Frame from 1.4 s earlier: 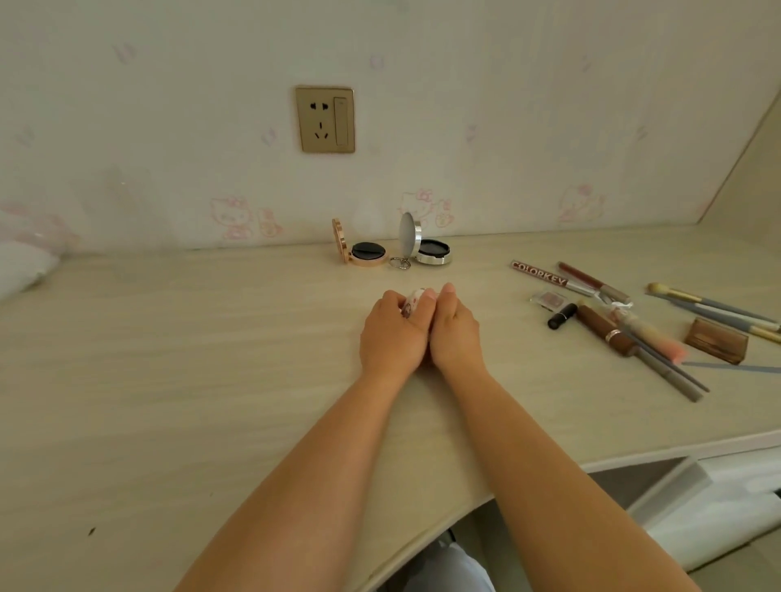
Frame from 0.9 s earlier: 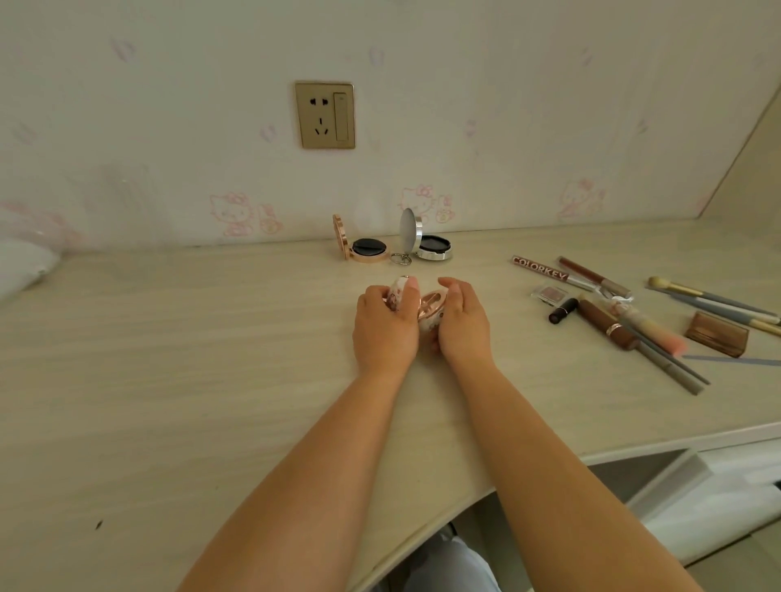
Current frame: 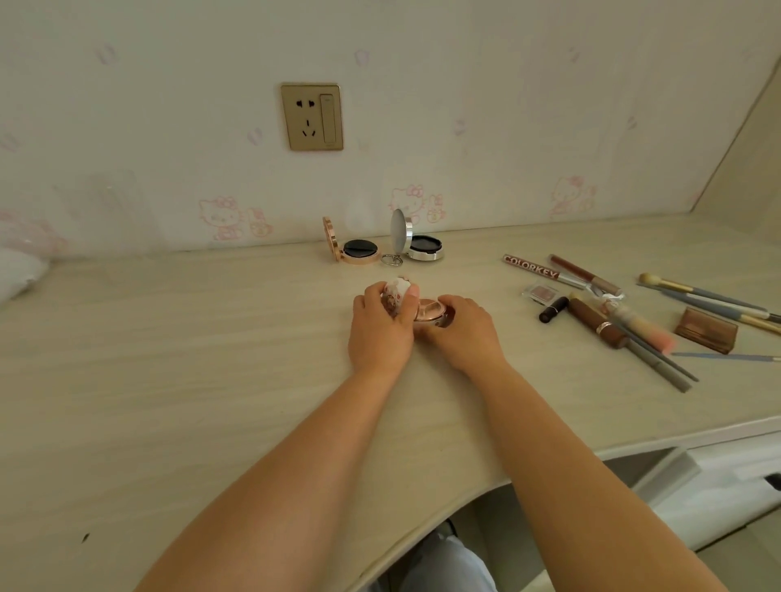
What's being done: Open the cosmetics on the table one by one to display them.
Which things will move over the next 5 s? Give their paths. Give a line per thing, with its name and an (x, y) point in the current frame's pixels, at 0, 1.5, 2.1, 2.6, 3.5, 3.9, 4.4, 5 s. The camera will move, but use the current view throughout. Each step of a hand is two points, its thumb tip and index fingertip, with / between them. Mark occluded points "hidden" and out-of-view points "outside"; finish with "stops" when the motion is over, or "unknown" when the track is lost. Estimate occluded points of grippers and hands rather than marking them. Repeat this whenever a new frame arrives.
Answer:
white and rose-gold floral compact: (415, 304) (468, 241) stops
pink eyeshadow in clear case: (539, 294) (539, 294) (539, 294) (540, 289) (446, 289) (379, 323) stops
left hand: (412, 285)/(388, 283) (470, 230)/(456, 245) (471, 246)/(451, 244) (538, 297)/(517, 265) (457, 301)/(433, 267) (393, 339)/(381, 295) (395, 338)/(386, 291) (391, 335)/(383, 296)
right hand: (411, 321)/(434, 307) (472, 245)/(493, 241) (490, 268)/(503, 231) (555, 296)/(556, 284) (466, 279)/(447, 302) (397, 307)/(378, 306) (386, 310)/(382, 305) (389, 312)/(388, 311)

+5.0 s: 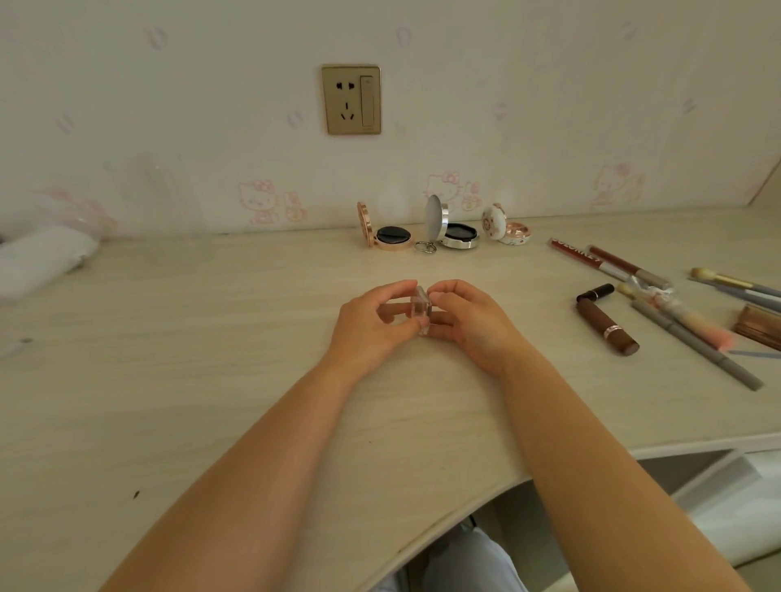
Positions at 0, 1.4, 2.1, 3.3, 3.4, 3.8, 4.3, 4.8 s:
pink eyeshadow in clear case: (420, 305) (416, 299) (402, 296) (393, 267) stops
left hand: (426, 319)/(419, 281) (405, 299)/(400, 267) (387, 289)/(388, 267) (387, 272)/(369, 246) (391, 266)/(362, 235) (472, 273)/(470, 261) (662, 295)/(662, 292) (638, 273)/(647, 271)
right hand: (425, 297)/(424, 296) (429, 292)/(419, 284) (404, 303)/(409, 279) (402, 270)/(404, 252) (405, 266)/(406, 242) (512, 258)/(496, 250) (721, 302)/(695, 294) (690, 286)/(676, 268)

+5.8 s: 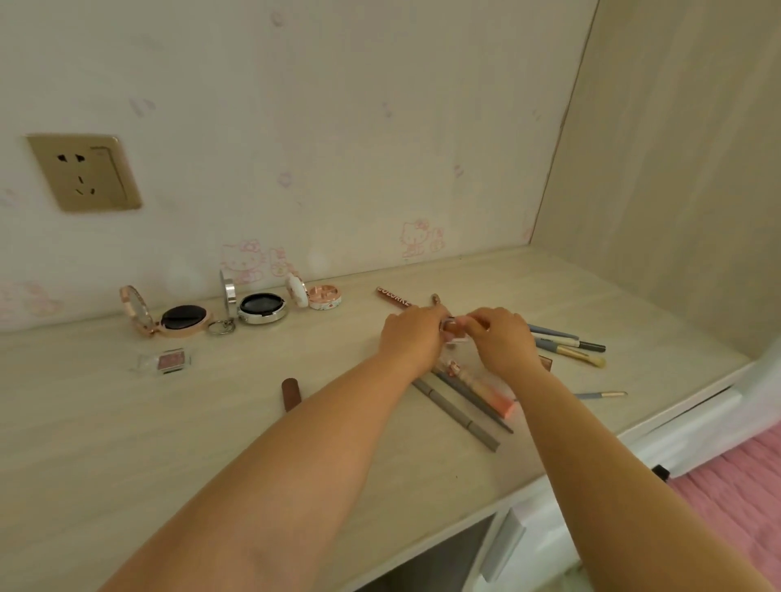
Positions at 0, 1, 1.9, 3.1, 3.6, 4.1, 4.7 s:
orange eyeshadow in clear case: (453, 327) (118, 399) (133, 421) (144, 420) (138, 420) (186, 411) (242, 369)
left hand: (450, 326)/(448, 319) (147, 389)/(127, 367) (159, 428)/(138, 372) (135, 412)/(107, 369) (112, 406)/(89, 391) (163, 415)/(151, 394) (223, 380)/(210, 341)
right hand: (465, 314)/(461, 322) (141, 426)/(117, 409) (160, 410)/(133, 411) (176, 412)/(168, 400) (145, 429)/(173, 397) (190, 419)/(214, 394) (242, 374)/(261, 361)

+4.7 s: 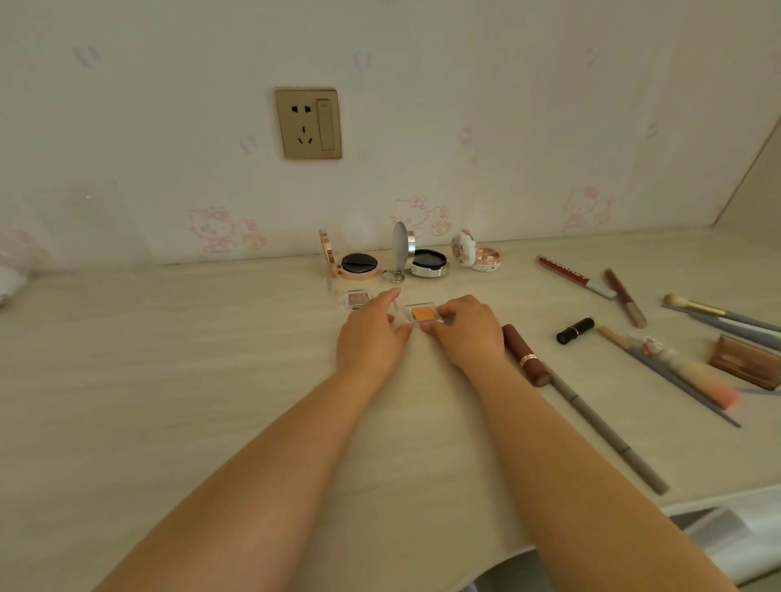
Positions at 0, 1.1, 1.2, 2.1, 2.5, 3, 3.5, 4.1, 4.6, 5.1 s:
orange eyeshadow in clear case: (422, 314) (418, 297) stops
brown eyeshadow palette: (747, 361) (747, 361) (747, 361) (760, 366) (761, 352) (735, 317) (491, 319) (431, 338) stops
left hand: (410, 321)/(398, 284) (405, 313)/(383, 262) (402, 311)/(382, 267) (733, 359)/(711, 340) (771, 362)/(705, 340) (735, 343)/(701, 293) (506, 337)/(483, 285) (448, 354)/(437, 313) (428, 332)/(408, 305) (402, 317)/(410, 322)
right hand: (423, 318)/(435, 310) (430, 301)/(440, 292) (436, 307)/(445, 296) outside outside/(762, 363) outside/(773, 334) (509, 320)/(477, 312) (450, 350)/(420, 326) (456, 339)/(455, 306) (452, 342)/(456, 308)

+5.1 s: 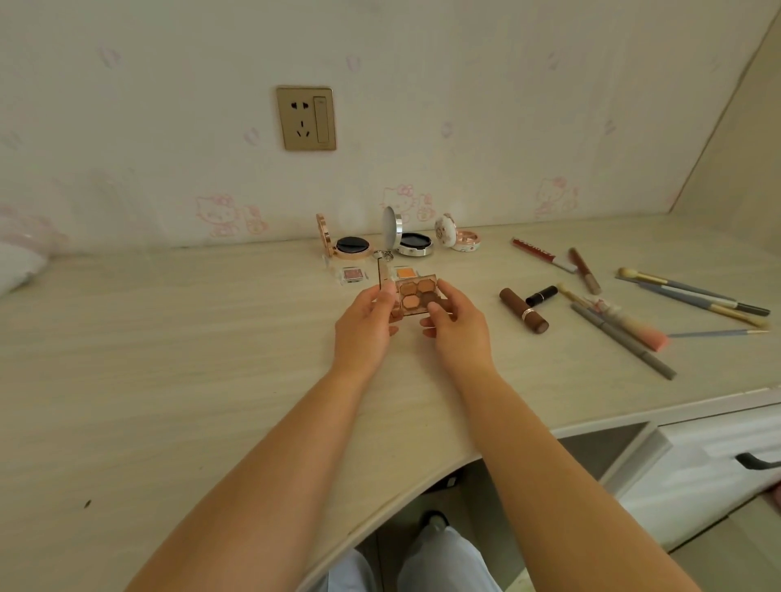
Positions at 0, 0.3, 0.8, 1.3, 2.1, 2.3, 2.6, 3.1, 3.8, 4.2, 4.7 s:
brown eyeshadow palette: (416, 295) (416, 296) (429, 308) (450, 287) (458, 270) stops
gray eyebrow pencil: (622, 341) (622, 341) (622, 341) (622, 341) (622, 341) (622, 341) (622, 341) (622, 341) (538, 343) (468, 310) (354, 310)
brown lipstick tube with gold band: (524, 310) (524, 310) (524, 310) (538, 306) (536, 285) (525, 290) stops
left hand: (390, 281)/(397, 288) (381, 280)/(396, 294) (398, 288)/(401, 308) (437, 281)/(431, 292) (448, 270)/(434, 279) (451, 277)/(435, 280) (447, 276)/(430, 276) (450, 275)/(435, 279) (496, 330)/(499, 329) (439, 302)/(450, 322) (343, 314)/(339, 322)
right hand: (434, 304)/(437, 276) (438, 300)/(437, 283) (447, 307)/(455, 300) (473, 291)/(474, 285) (481, 276)/(486, 273) (481, 277)/(490, 278) (481, 276)/(479, 276) (472, 278)/(473, 271) (544, 336)/(555, 331) (471, 295)/(458, 303) (397, 283)/(383, 287)

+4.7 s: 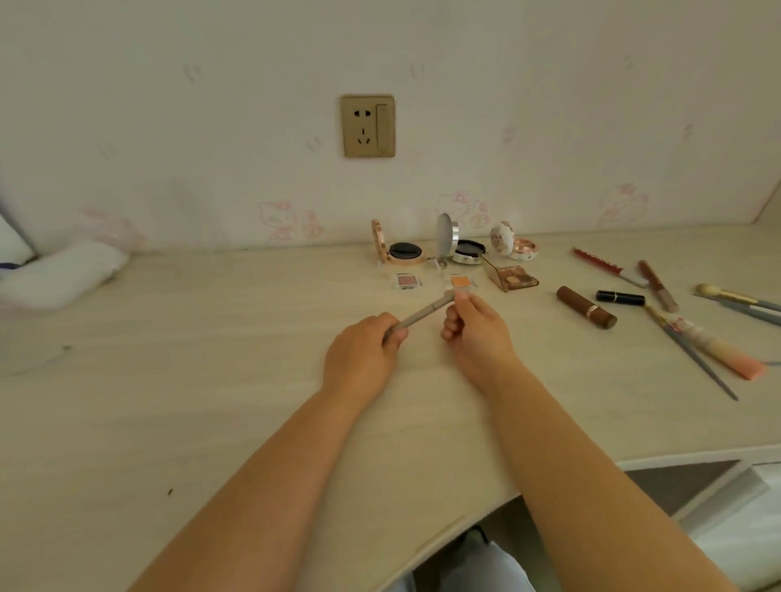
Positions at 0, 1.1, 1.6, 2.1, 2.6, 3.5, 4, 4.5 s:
gray eyebrow pencil: (412, 320) (423, 327) (425, 328) (413, 318) (422, 323) (396, 312) (398, 300) (405, 300)
gray pencil cap: hidden hidden hidden hidden hidden (487, 300) (470, 277) (463, 285)
left hand: (401, 323)/(395, 331) (423, 319)/(408, 345) (425, 318)/(414, 354) (416, 314)/(402, 326) (421, 312)/(406, 346) (388, 305)/(386, 325) (397, 304)/(400, 298) (406, 302)/(408, 297)
right hand: (455, 293)/(442, 297) (459, 296)/(450, 314) (459, 295)/(449, 314) (440, 294)/(432, 313) (448, 293)/(441, 316) (486, 292)/(467, 303) (464, 279)/(463, 287) (458, 289)/(465, 290)

